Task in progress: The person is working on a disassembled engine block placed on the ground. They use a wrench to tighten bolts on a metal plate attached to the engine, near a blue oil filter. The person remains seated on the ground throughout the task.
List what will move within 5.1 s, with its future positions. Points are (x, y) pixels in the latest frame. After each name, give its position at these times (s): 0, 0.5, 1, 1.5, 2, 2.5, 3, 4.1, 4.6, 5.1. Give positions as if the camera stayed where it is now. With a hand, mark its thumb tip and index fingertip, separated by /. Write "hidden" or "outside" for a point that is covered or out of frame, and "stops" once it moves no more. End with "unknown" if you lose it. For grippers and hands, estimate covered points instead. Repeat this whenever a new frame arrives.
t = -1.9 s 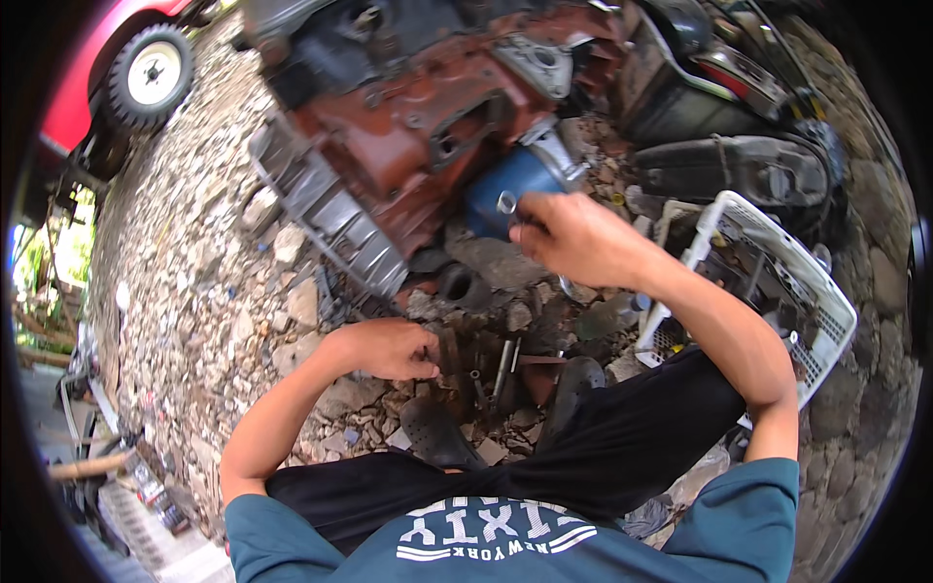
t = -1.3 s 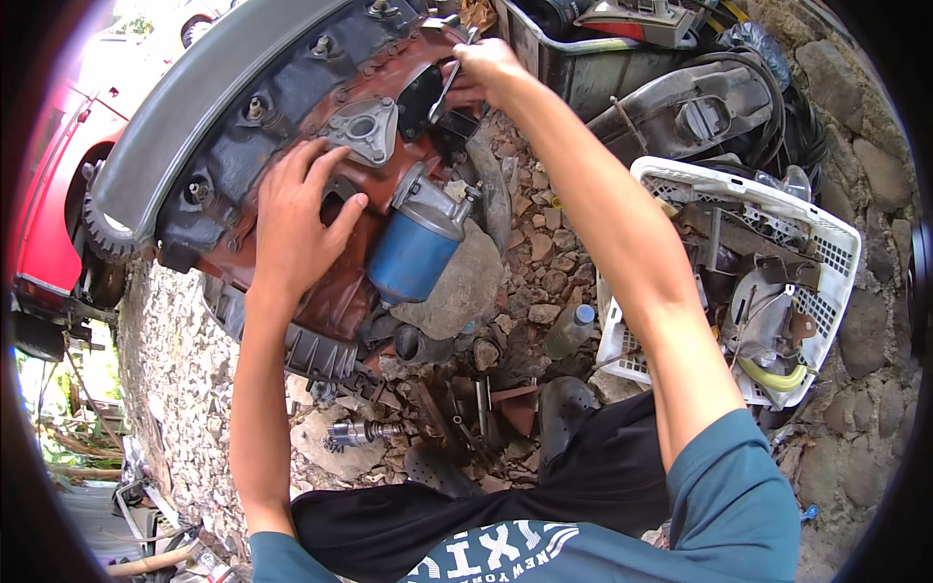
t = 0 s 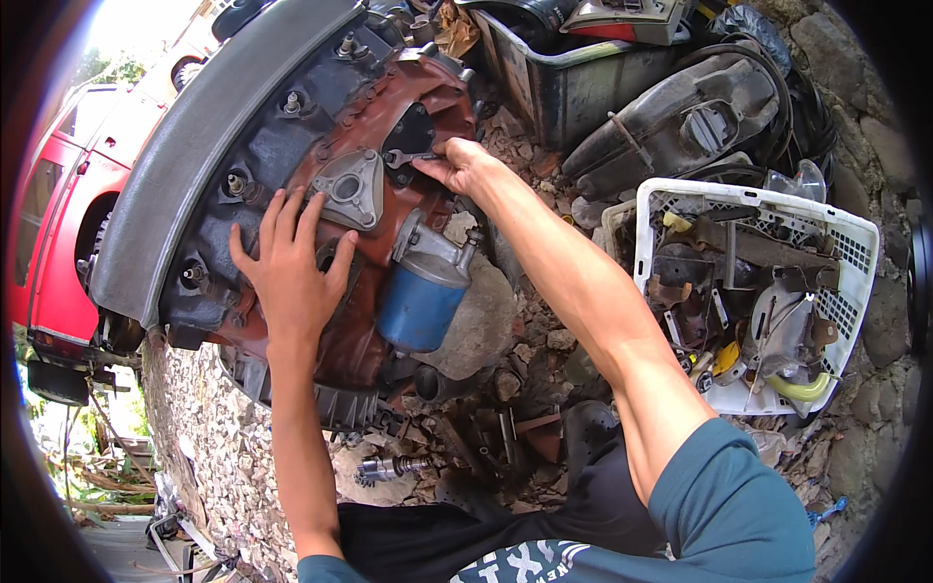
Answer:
silver combination wrench: (424, 156) (429, 143) (427, 144) (431, 140) (429, 128) (426, 119) (412, 99) (428, 144) (427, 127) (415, 111)
left hand: (342, 237)/(315, 195) (336, 254)/(317, 220) (336, 247)/(319, 227) (339, 246)/(322, 231) (341, 246)/(323, 232) (338, 243)/(322, 231) (325, 243)/(317, 236) (327, 243)/(317, 237) (328, 240)/(319, 235) (321, 246)/(314, 241)
right hand: (434, 145)/(422, 147) (440, 129)/(428, 134) (417, 100)/(413, 117) (397, 100)/(411, 118) (402, 98)/(418, 110) (408, 100)/(461, 91) (396, 89)/(438, 68) (436, 130)/(427, 131) (432, 110)/(464, 107) (408, 94)/(442, 79)

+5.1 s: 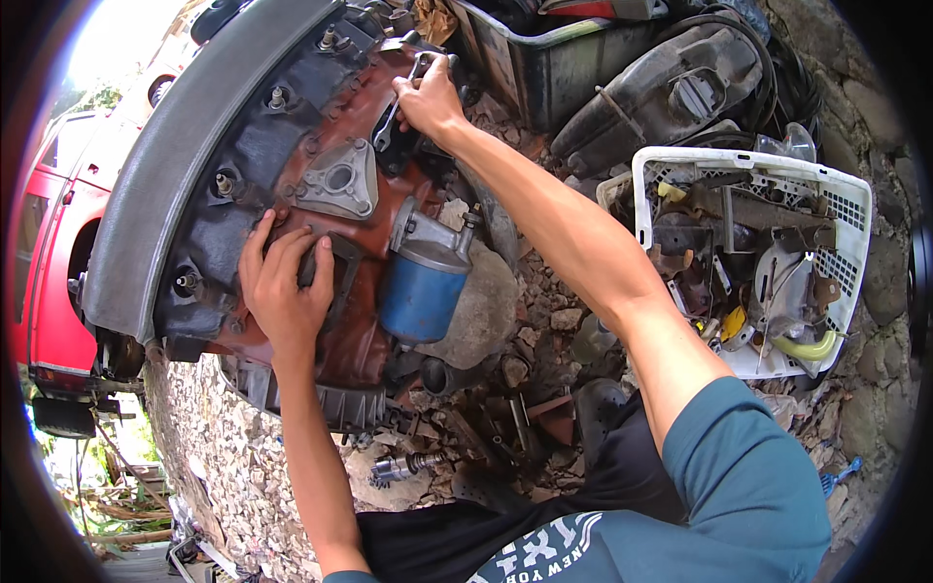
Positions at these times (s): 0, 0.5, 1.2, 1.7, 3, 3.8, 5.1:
silver combination wrench: (399, 101) (414, 111) (416, 139) (413, 134) (409, 126) (426, 108) (419, 89)
right hand: (392, 84)/(424, 67) (420, 90)/(449, 88) (421, 127)/(432, 131) (425, 116)/(448, 122) (419, 110)/(440, 111) (434, 94)/(448, 91) (427, 69)/(454, 53)

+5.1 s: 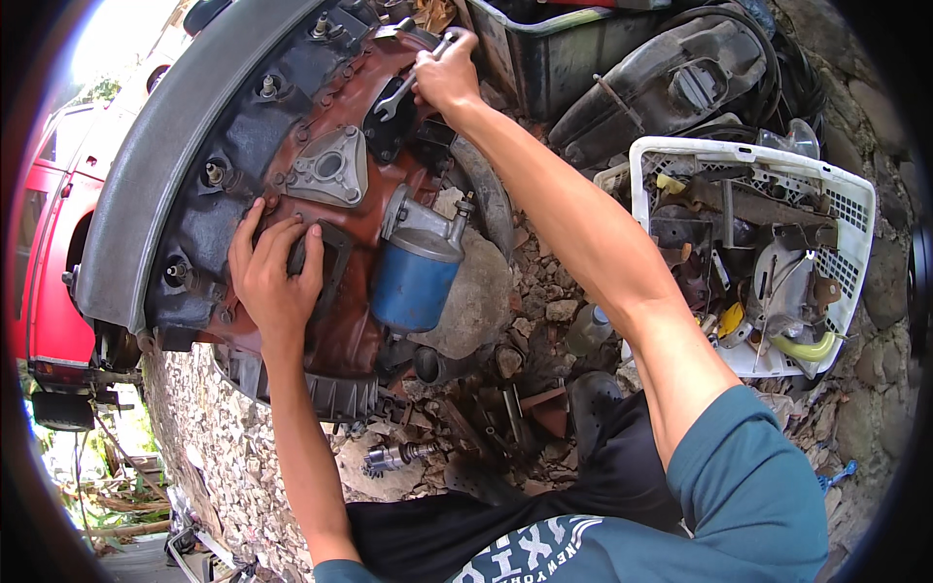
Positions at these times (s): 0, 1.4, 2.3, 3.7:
silver combination wrench: (414, 76) (391, 72) (367, 66) (385, 80)
right hand: (422, 56)/(450, 40) (387, 55)/(410, 25) (354, 65)/(372, 34) (379, 58)/(399, 55)

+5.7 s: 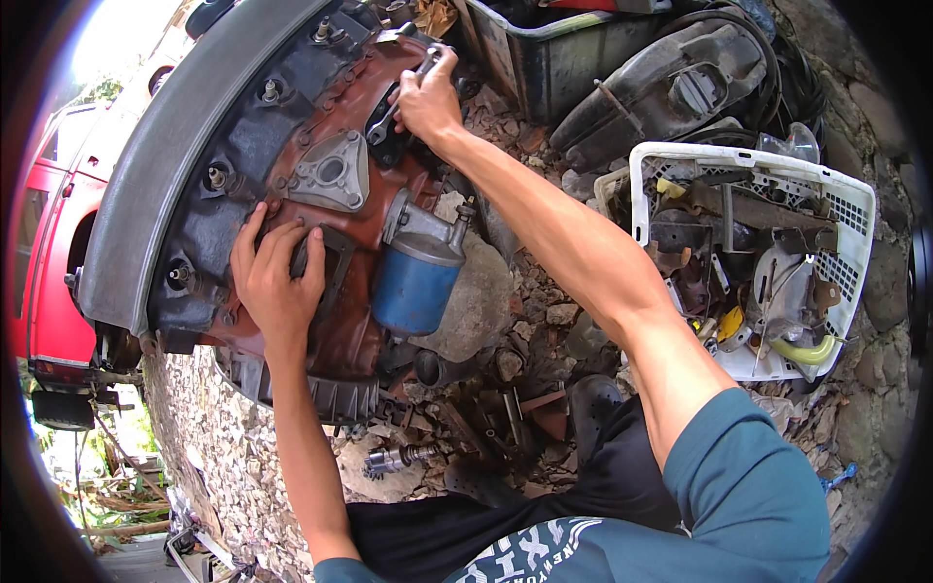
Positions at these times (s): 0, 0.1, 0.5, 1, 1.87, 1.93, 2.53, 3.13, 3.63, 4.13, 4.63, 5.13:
silver combination wrench: (401, 99) (389, 87) (416, 79) (407, 123) (406, 114) (402, 109) (415, 112) (404, 112) (409, 81) (408, 137) (408, 139) (404, 152)
right hand: (402, 75)/(431, 51) (386, 71)/(412, 33) (423, 57)/(450, 39) (423, 109)/(431, 109) (415, 97)/(439, 87) (410, 89)/(438, 71) (428, 96)/(449, 83) (418, 95)/(438, 77) (418, 61)/(444, 34) (425, 125)/(412, 123) (417, 133)/(405, 133) (414, 139)/(420, 143)

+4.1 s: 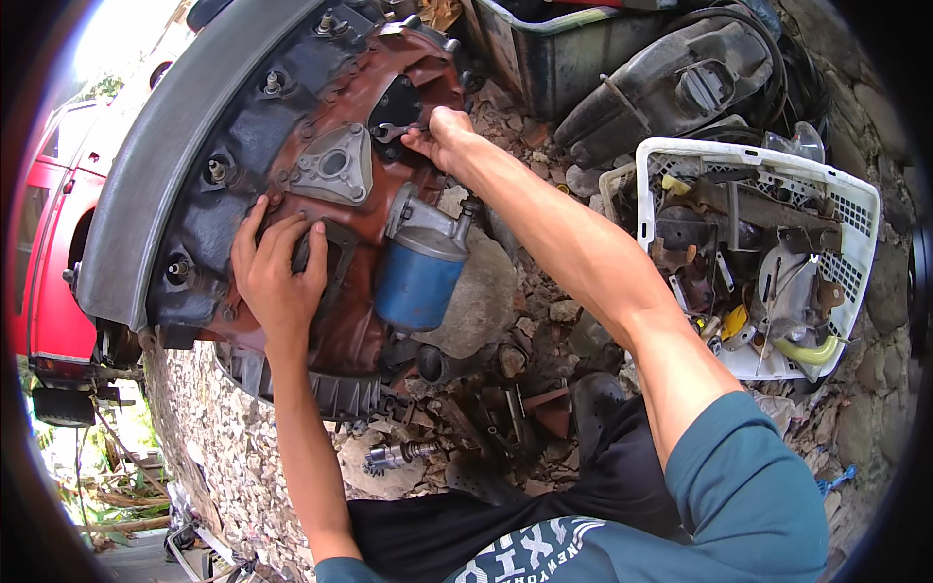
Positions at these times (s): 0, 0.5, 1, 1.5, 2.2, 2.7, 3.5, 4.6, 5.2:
silver combination wrench: (414, 128) (414, 131) (410, 144) (411, 142) (419, 119) (388, 72) (423, 146) (432, 132) (427, 139)
right hand: (432, 117)/(419, 115) (424, 125)/(411, 124) (420, 131)/(426, 135) (415, 128)/(406, 130) (418, 104)/(433, 97) (391, 67)/(403, 17) (377, 124)/(388, 141) (389, 109)/(392, 121) (388, 122)/(392, 132)

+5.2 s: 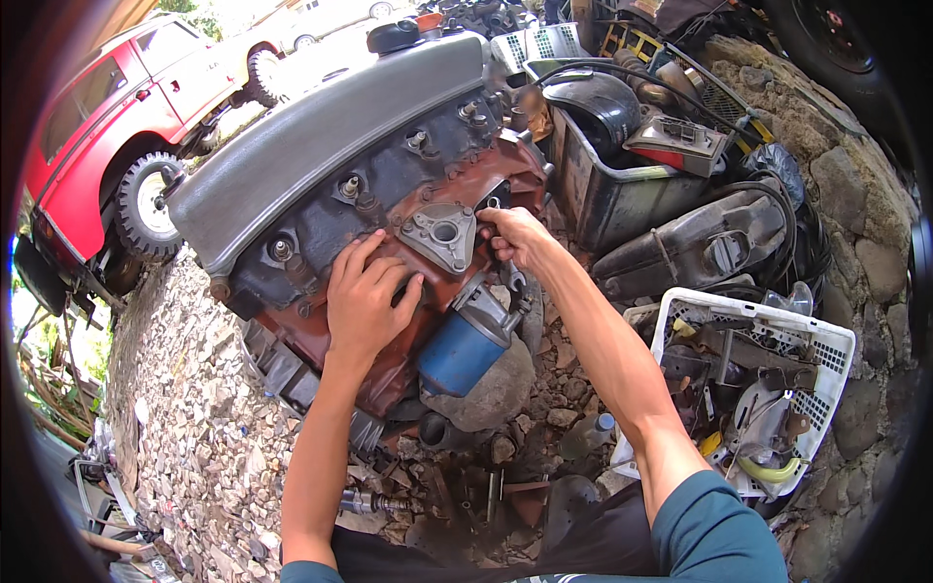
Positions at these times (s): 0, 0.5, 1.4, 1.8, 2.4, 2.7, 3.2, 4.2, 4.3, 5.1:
silver combination wrench: (504, 239) (503, 239) (514, 199) (499, 214) (488, 243) (485, 244) (494, 237) (495, 167) (497, 175) (487, 235)
right hand: (479, 213)/(478, 222) (475, 213)/(478, 224) (534, 167)/(519, 193) (531, 193)/(508, 209) (502, 249)/(487, 240) (495, 254)/(482, 241) (506, 234)/(491, 234) (492, 144)/(508, 151) (507, 145)/(520, 153) (497, 232)/(483, 227)

